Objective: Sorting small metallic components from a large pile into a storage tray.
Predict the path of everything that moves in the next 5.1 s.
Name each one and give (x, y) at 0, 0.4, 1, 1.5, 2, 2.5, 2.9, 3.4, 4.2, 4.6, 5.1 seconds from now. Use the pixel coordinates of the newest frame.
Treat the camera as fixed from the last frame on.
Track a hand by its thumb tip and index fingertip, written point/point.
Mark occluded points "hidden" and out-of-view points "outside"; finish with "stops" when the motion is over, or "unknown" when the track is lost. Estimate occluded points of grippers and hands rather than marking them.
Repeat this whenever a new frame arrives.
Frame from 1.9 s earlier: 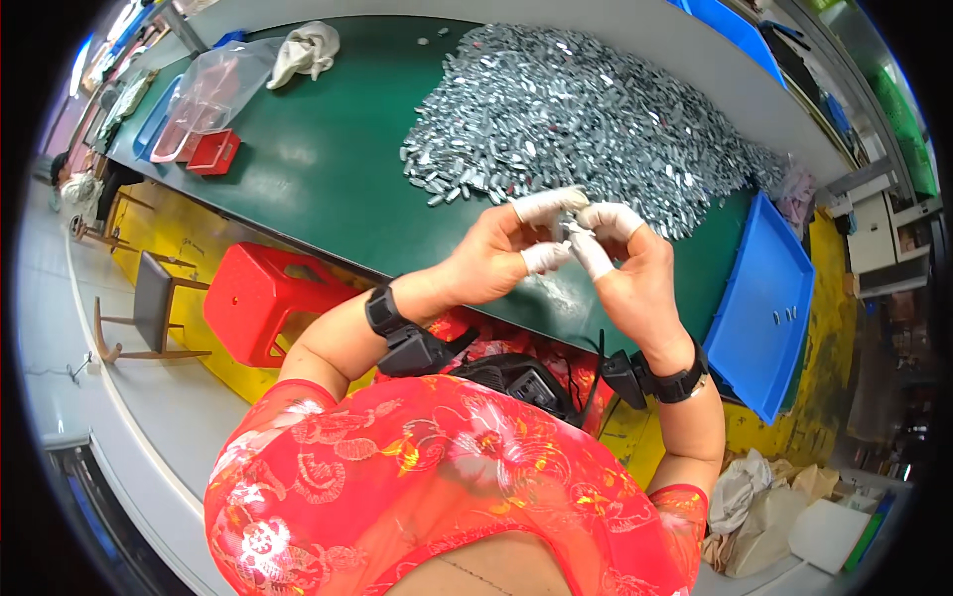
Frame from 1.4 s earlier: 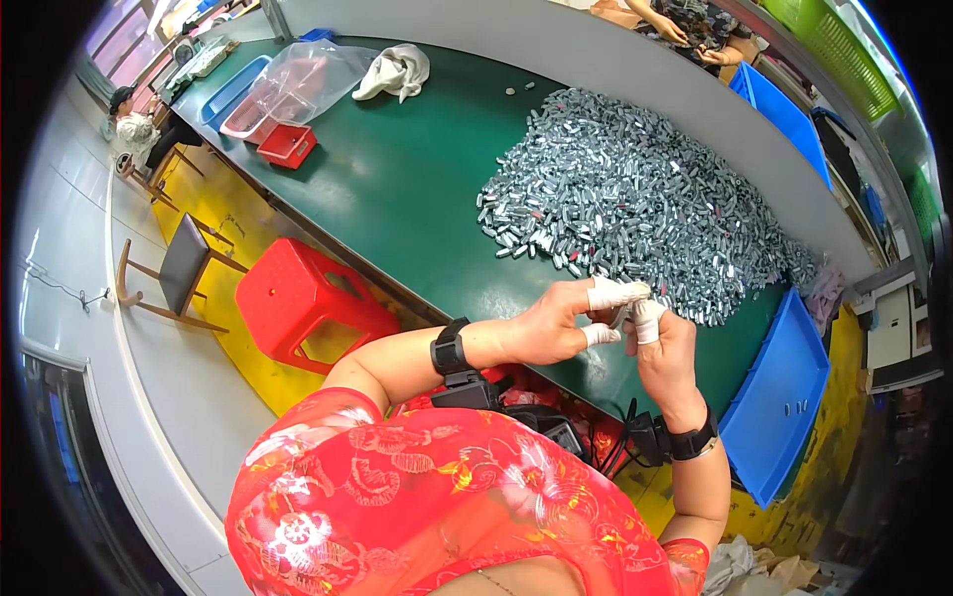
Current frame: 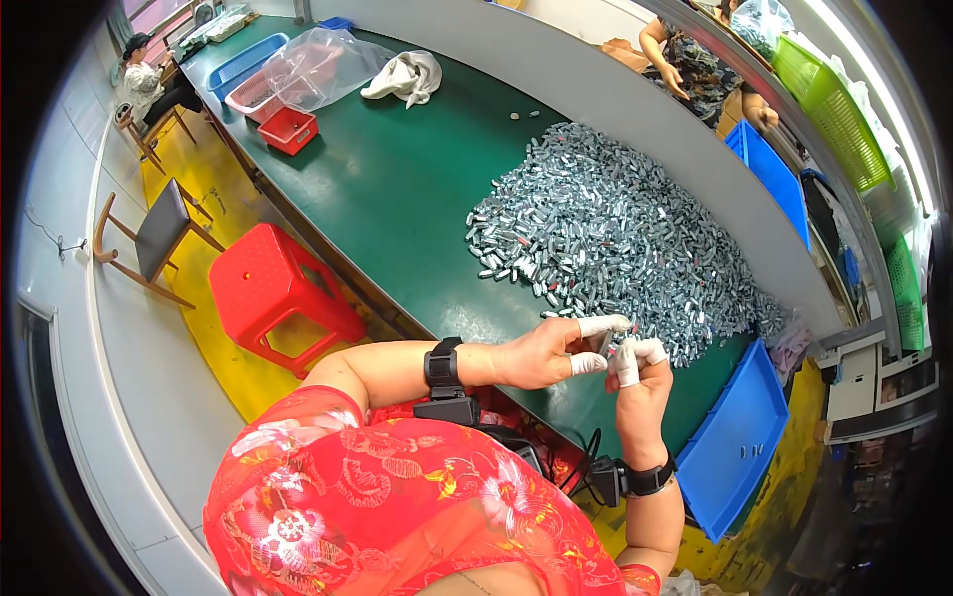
dark gray ring gauge: (609, 344) (605, 334) hidden hidden (592, 346) (590, 353) (601, 356) hidden hidden (605, 339) (595, 347)
small silver metal part: hidden hidden hidden hidden (654, 367) (658, 380) (662, 381) (775, 432) (758, 422) stops
small silver metal part: hidden hidden hidden hidden hidden hidden hidden hidden (671, 336) (629, 339) (614, 351)
left hand: (602, 362)/(628, 322) (610, 345)/(624, 328) (521, 314)/(523, 290) (555, 317)/(559, 311) (601, 358)/(617, 342) (588, 367)/(606, 349) (594, 378)/(621, 346) (533, 305)/(540, 288) (531, 313)/(535, 297) (602, 323)/(618, 338) (594, 369)/(617, 328)
right hand: (624, 347)/(624, 353) (659, 377)/(652, 383) (659, 362)/(662, 356) (645, 359)/(646, 343) (610, 366)/(617, 352) (615, 370)/(618, 357) (607, 366)/(605, 362) (713, 416)/(717, 414) (685, 333)/(675, 325) (625, 348)/(625, 332) (610, 362)/(612, 353)

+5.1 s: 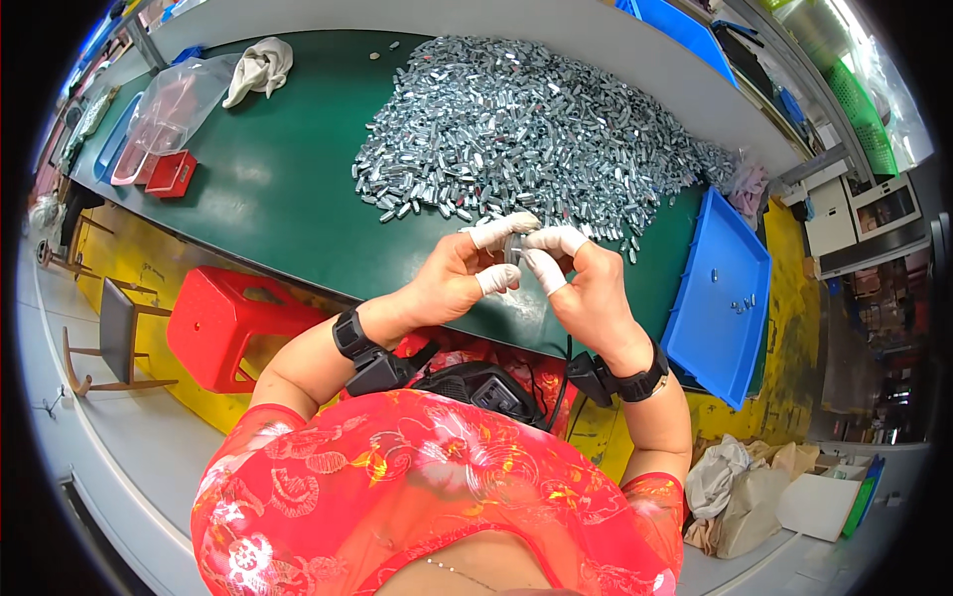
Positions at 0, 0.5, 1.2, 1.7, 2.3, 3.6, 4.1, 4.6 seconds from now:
dark gray ring gauge: (512, 249) (508, 272) (515, 268) (520, 266) (527, 271) (534, 272) hidden hidden
small silver metal part: (523, 247) (629, 262) (720, 279) (720, 279) (720, 279) (720, 279) (720, 279) hidden
small silver metal part: hidden hidden (634, 257) (528, 264) (535, 270) (543, 272) hidden hidden
left hand: (519, 274)/(532, 221) (509, 264)/(524, 239) (444, 248)/(446, 228) (515, 260)/(537, 259) (527, 293)/(541, 244) (535, 279)/(555, 256) (438, 242)/(443, 225) (458, 259)/(459, 235)
right hand: (535, 260)/(534, 249) (553, 276)/(558, 273) (631, 257)/(637, 249) (537, 273)/(532, 262) (540, 267)/(538, 267) (547, 274)/(548, 279) (689, 277)/(696, 268) (628, 247)/(630, 238)

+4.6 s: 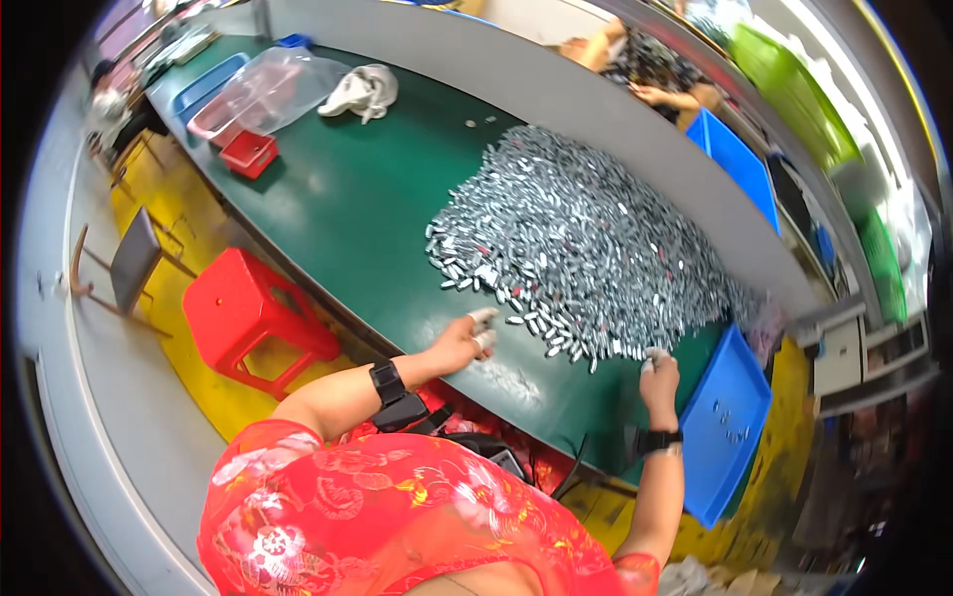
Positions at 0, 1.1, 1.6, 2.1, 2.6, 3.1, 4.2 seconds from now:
dark gray ring gauge: hidden (573, 367) (603, 404) (624, 429) (639, 446) (633, 440) hidden
small silver metal part: (649, 358) (582, 364) hidden hidden hidden hidden hidden
left hand: (498, 337)/(502, 316) (566, 380)/(590, 347) (522, 343)/(531, 334) (572, 361)/(582, 362) (463, 219)/(452, 181) (506, 254)/(491, 203) (459, 323)/(460, 247)
right hand: (646, 361)/(650, 352) (582, 366)/(576, 372) (673, 392)/(684, 377) (557, 378)/(565, 345) (634, 436)/(643, 431) (626, 434)/(640, 430) unknown

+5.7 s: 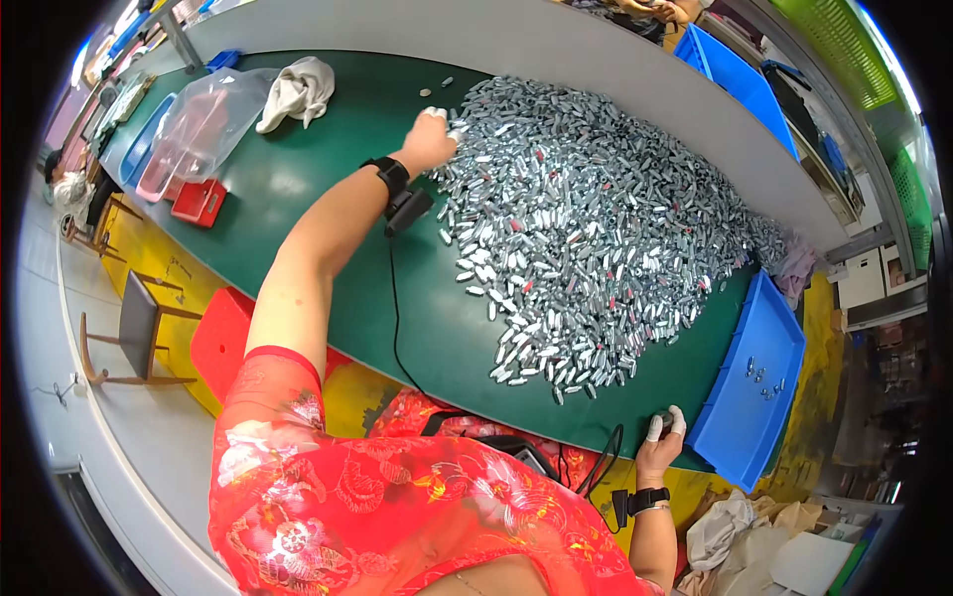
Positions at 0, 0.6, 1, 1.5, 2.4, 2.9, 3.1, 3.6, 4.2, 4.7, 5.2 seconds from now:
dark gray ring gauge: (664, 422) (660, 429) (662, 425) (663, 421) (659, 416) (661, 416) (661, 416) (635, 416) (587, 415) (486, 362) (563, 382)
pile of small silver metal parts: (588, 223) (588, 223) (588, 223) (591, 227) (597, 229) (585, 238) (584, 237) (580, 256) (587, 242) stops
left hand: (463, 134)/(448, 116) (450, 100)/(448, 88) (452, 134)/(458, 129) (514, 226)/(521, 167) (601, 289)/(629, 242) (439, 294)/(416, 225) (471, 344)/(462, 260) (511, 309)/(500, 234) (582, 411)/(597, 400) (479, 349)/(501, 345) (551, 370)/(582, 369)
right hand: (657, 416)/(672, 409) (652, 427)/(667, 419) (655, 423)/(670, 415) (654, 417)/(669, 409) (650, 411)/(667, 403) (651, 411)/(668, 402) (651, 412)/(668, 402) (673, 401)/(682, 393) (579, 431)/(592, 401) (624, 383)/(625, 375) (619, 393)/(623, 374)

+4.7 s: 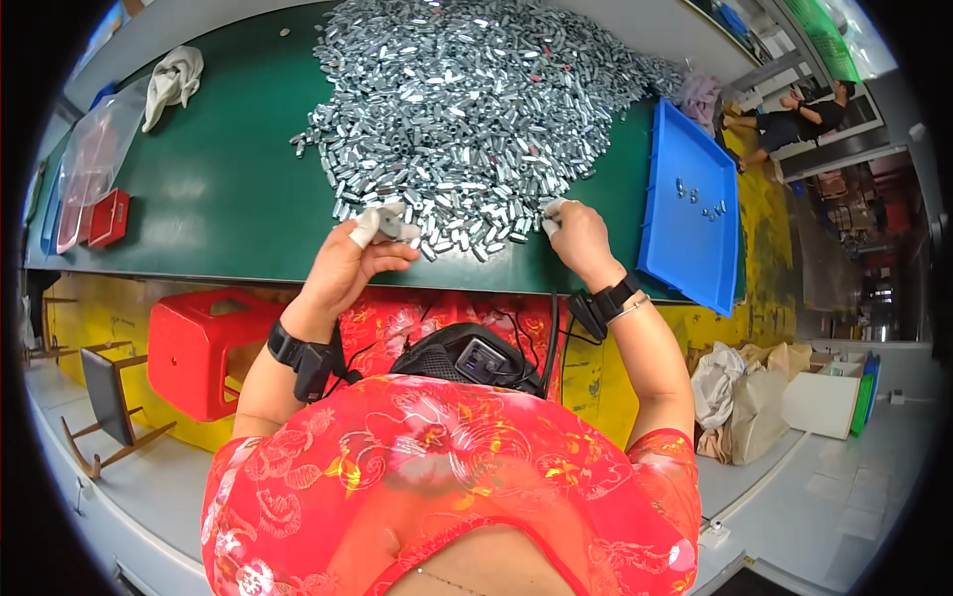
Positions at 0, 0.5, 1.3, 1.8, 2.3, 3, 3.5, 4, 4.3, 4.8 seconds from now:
dark gray ring gauge: (389, 225) (467, 207) (481, 219) (495, 225) (495, 221) (495, 215) (498, 220) (500, 213) (406, 200) (441, 204)
small silver metal part: (546, 218) (540, 199) (497, 217) (542, 236) hidden hidden hidden hidden hidden hidden
small silver metal part: hidden hidden hidden hidden (561, 206) (502, 208) (508, 218) (507, 208) hidden hidden
left hand: (374, 209)/(401, 208) (445, 193)/(485, 193) (486, 248)/(498, 190) (482, 223)/(491, 194) (427, 197)/(433, 183) (487, 205)/(511, 212) (499, 242)/(507, 190) (500, 220)/(514, 189) (406, 192)/(414, 177) (432, 223)/(438, 197)
right hand: (551, 224)/(549, 216) (540, 217)/(536, 197) (504, 223)/(504, 212) (551, 232)/(550, 230) (567, 206)/(576, 206) (520, 215)/(516, 201) (517, 223)/(513, 215) (532, 223)/(530, 225) (666, 213)/(670, 205) (558, 184)/(560, 175)

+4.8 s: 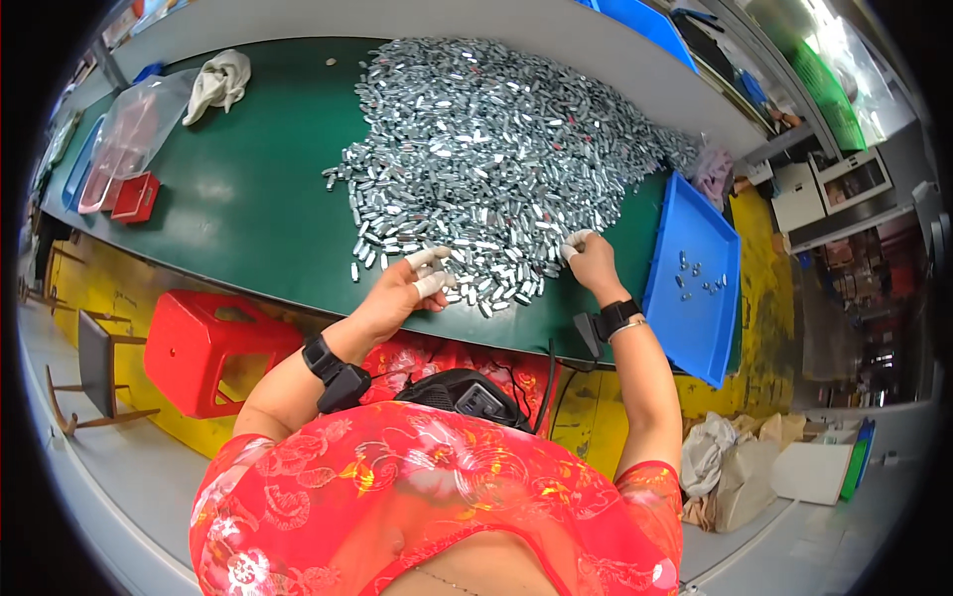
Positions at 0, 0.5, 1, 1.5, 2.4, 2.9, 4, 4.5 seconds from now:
dark gray ring gauge: (454, 261) (492, 271) (499, 277) (492, 278) (448, 256) (484, 268) (505, 256) (446, 251)
small silver metal part: (567, 244) (500, 257) (509, 284) (500, 276) (687, 298) stops
small silver metal part: hidden hidden hidden hidden hidden (500, 267) (544, 290) hidden
left hand: (444, 277)/(452, 253) (485, 261)/(514, 260) (502, 292)/(517, 258) (499, 298)/(517, 265) (455, 260)/(460, 236) (479, 268)/(495, 258) (502, 263)/(517, 240) (444, 249)/(453, 232)
right hand: (564, 251)/(567, 243) (513, 271)/(509, 261) (521, 290)/(514, 274) (514, 288)/(512, 275) (583, 265)/(587, 260) (519, 270)/(519, 258) (560, 290)/(561, 288) (606, 255)/(608, 246)

